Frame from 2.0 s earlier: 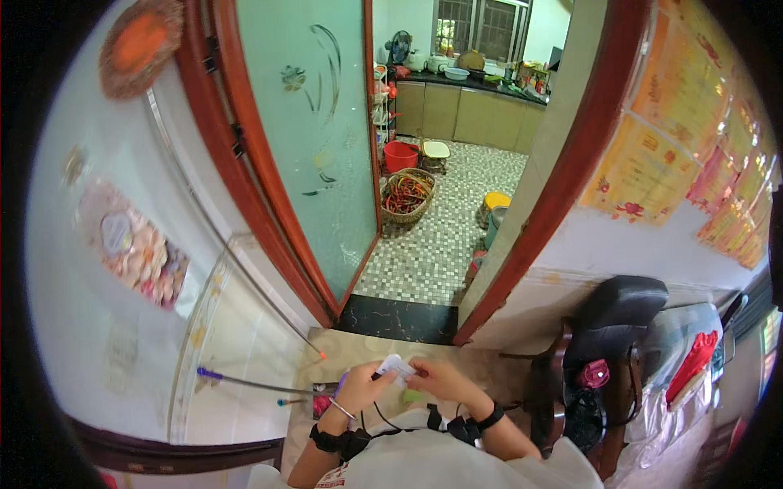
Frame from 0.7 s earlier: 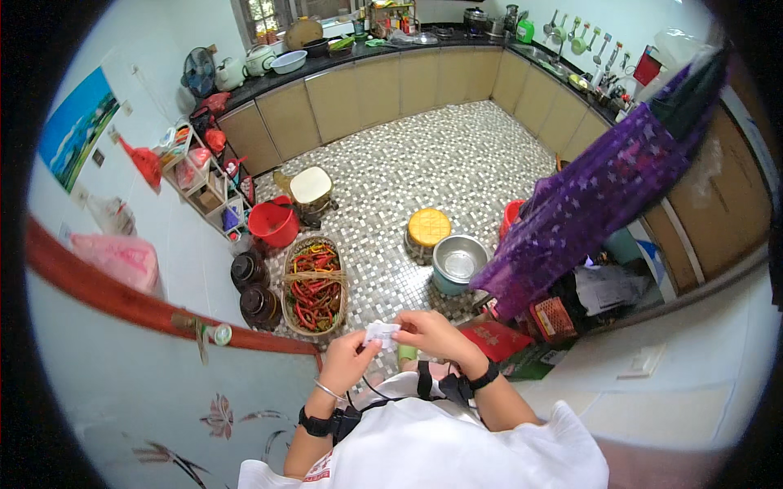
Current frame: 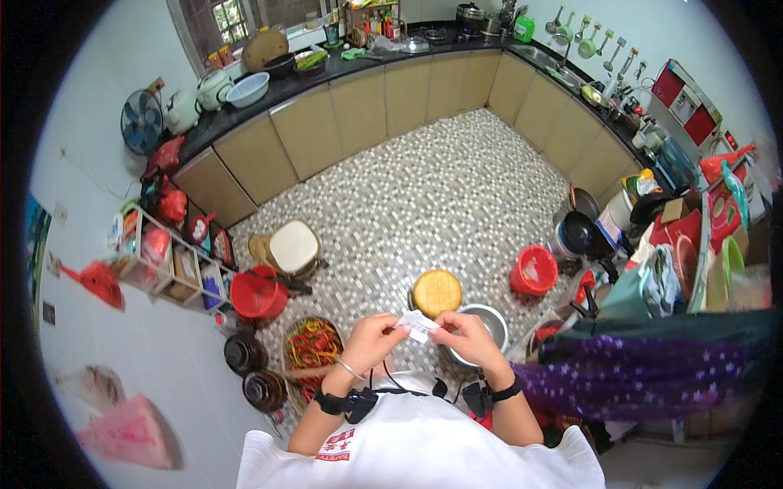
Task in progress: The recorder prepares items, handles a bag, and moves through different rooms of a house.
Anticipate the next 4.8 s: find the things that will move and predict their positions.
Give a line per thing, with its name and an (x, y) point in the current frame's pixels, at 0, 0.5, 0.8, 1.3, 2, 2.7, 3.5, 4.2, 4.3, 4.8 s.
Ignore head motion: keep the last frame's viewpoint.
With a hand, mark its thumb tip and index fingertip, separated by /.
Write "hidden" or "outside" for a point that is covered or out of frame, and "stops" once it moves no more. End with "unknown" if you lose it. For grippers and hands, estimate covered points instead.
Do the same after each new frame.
small white paper packet: (417, 325) (387, 183) (389, 136) (455, 115) (528, 227) (528, 266) hidden hidden hidden hidden
small dark battery: hidden hidden hidden hidden hidden hidden (572, 154) (493, 198) (481, 210) (389, 297)
left hand: (408, 331)/(404, 331) (379, 183)/(379, 192) (383, 139)/(383, 143) (448, 114)/(448, 119) (543, 140)/(544, 143) (562, 161)/(560, 164) (574, 151)/(575, 157) (493, 198)/(486, 207) (469, 212)/(460, 221) (404, 299)/(376, 307)
right hand: (431, 333)/(435, 335) (396, 196)/(399, 200) (398, 142)/(402, 147) (466, 117)/(465, 121) (524, 228)/(520, 228) (528, 264)/(526, 262) (537, 234)/(535, 234) (340, 200)/(344, 196) (335, 208)/(338, 206) (311, 279)/(316, 281)

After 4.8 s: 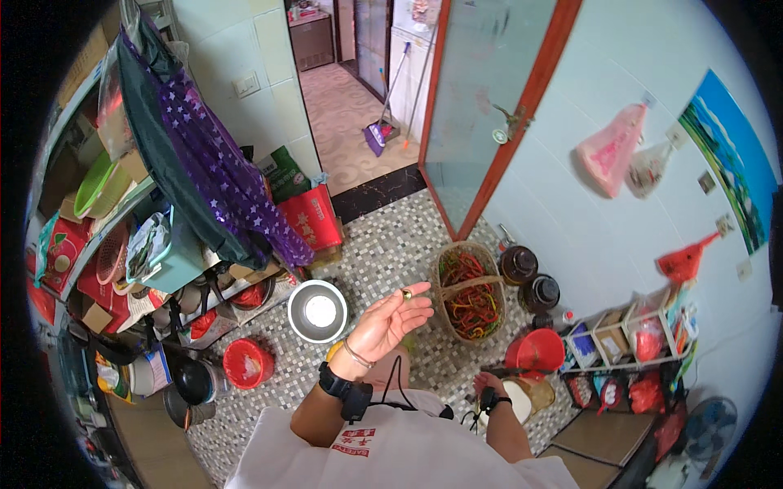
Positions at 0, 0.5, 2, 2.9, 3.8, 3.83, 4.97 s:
small dark battery: (407, 295) (384, 157) hidden hidden (256, 47) (255, 48) (218, 53)
left hand: (394, 290)/(420, 287) (379, 160)/(387, 155) (338, 51)/(340, 50) (291, 51)/(292, 50) (253, 48)/(257, 46) (252, 49)/(256, 47) (216, 54)/(217, 53)
right hand: (482, 373)/(477, 372) (490, 309)/(488, 311) (399, 128)/(400, 133) (351, 98)/(353, 101) (309, 67)/(310, 67) (302, 65)/(303, 66) (265, 68)/(267, 69)

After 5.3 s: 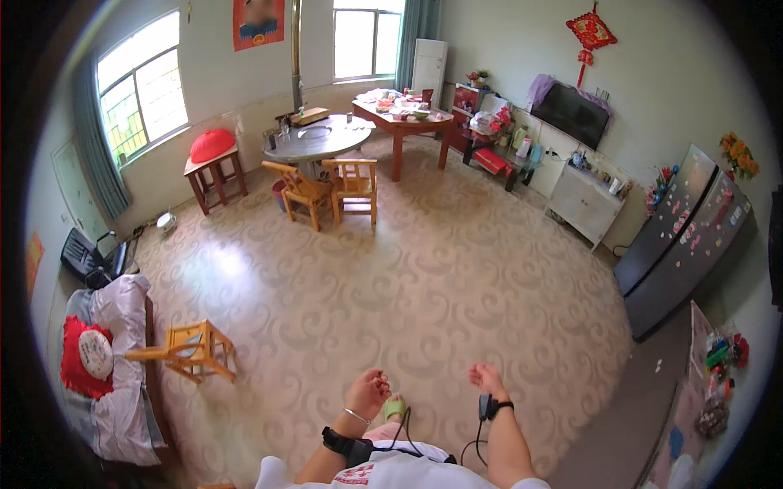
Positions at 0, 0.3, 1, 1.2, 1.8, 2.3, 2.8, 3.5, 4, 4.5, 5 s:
small dark battery: hidden hidden hidden hidden hidden (424, 126) (410, 112) (400, 97) (400, 101) (399, 104) hidden
left hand: (375, 370)/(379, 373) (409, 279)/(412, 281) (434, 196)/(437, 197) (432, 184)/(436, 185) (445, 143)/(446, 147) (421, 125)/(422, 128) (410, 110)/(411, 113) (391, 104)/(392, 106) (387, 104)/(388, 106) (372, 114)/(373, 115) (370, 115)/(371, 116)
right hand: (479, 366)/(474, 366) (501, 423)/(491, 432) (505, 246)/(502, 250) (465, 168)/(460, 169) (452, 141)/(450, 142) (427, 124)/(426, 125) (413, 111)/(412, 112) (402, 96)/(400, 97) (401, 96)/(401, 97) (400, 104)/(400, 104) (398, 104)/(400, 104)

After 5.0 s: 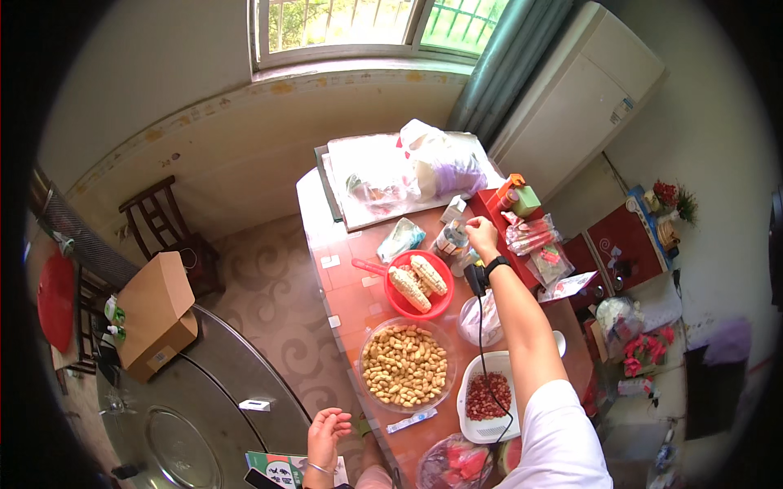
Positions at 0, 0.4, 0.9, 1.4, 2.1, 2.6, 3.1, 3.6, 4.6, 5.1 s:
left hand: (332, 415)/(338, 411) (369, 429)/(375, 423) outside outside outside outside outside outside (568, 447)/(556, 463) (565, 452)/(546, 472)
right hand: (467, 227)/(470, 223) (482, 274)/(481, 275) (544, 488)/(533, 486) outside outside outside/(566, 488) outside (556, 476)/(548, 474) (485, 392)/(479, 382) (480, 376)/(478, 367)

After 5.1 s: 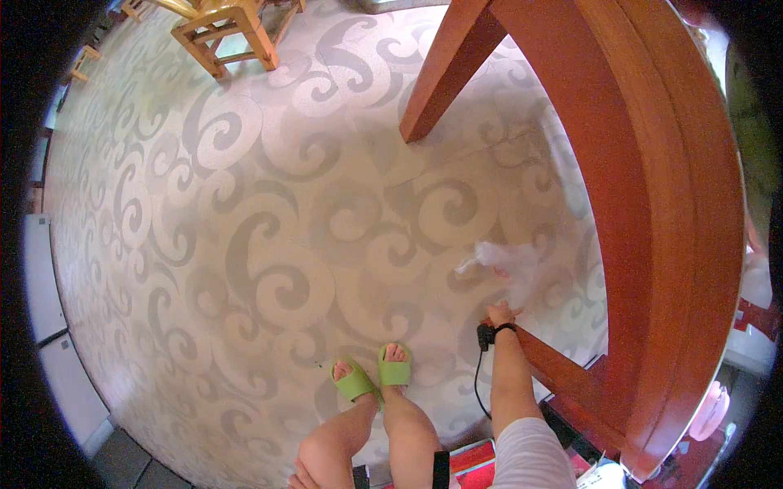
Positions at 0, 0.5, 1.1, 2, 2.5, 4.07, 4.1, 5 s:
clear plastic bag: (504, 268) (479, 289) hidden hidden hidden hidden hidden hidden
left hand: outside/(293, 461) outside/(311, 460) outside/(283, 454) unknown
right hand: (489, 309)/(501, 305) (437, 322)/(439, 322) unknown

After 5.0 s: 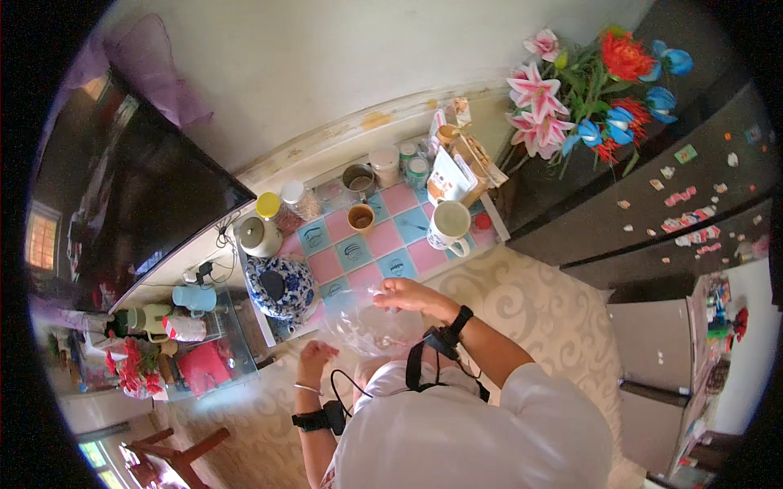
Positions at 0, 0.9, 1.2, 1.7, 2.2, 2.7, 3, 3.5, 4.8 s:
clear plastic bag: (371, 323) (345, 323) (349, 318) (369, 373) (432, 338) (470, 378) (487, 466) outside outside
brown paper cup: (361, 218) (354, 241) (348, 335) (359, 374) (435, 332) (472, 392) hidden hidden outside
red bottle cap: (482, 221) (482, 221) (482, 221) (482, 221) (479, 227) (486, 304) hidden hidden outside
left hand: (330, 349)/(331, 351) (309, 347)/(312, 341) (316, 346)/(319, 337) (317, 368)/(319, 360) (390, 370)/(386, 363) (445, 408)/(440, 397) (497, 459)/(488, 454) outside outside
right hand: (378, 296)/(379, 296) (362, 253)/(359, 219) (353, 344)/(336, 316) (442, 311)/(435, 301) (480, 227)/(474, 217) (483, 309)/(473, 293) (488, 442)/(471, 448) (503, 470)/(501, 473) outside

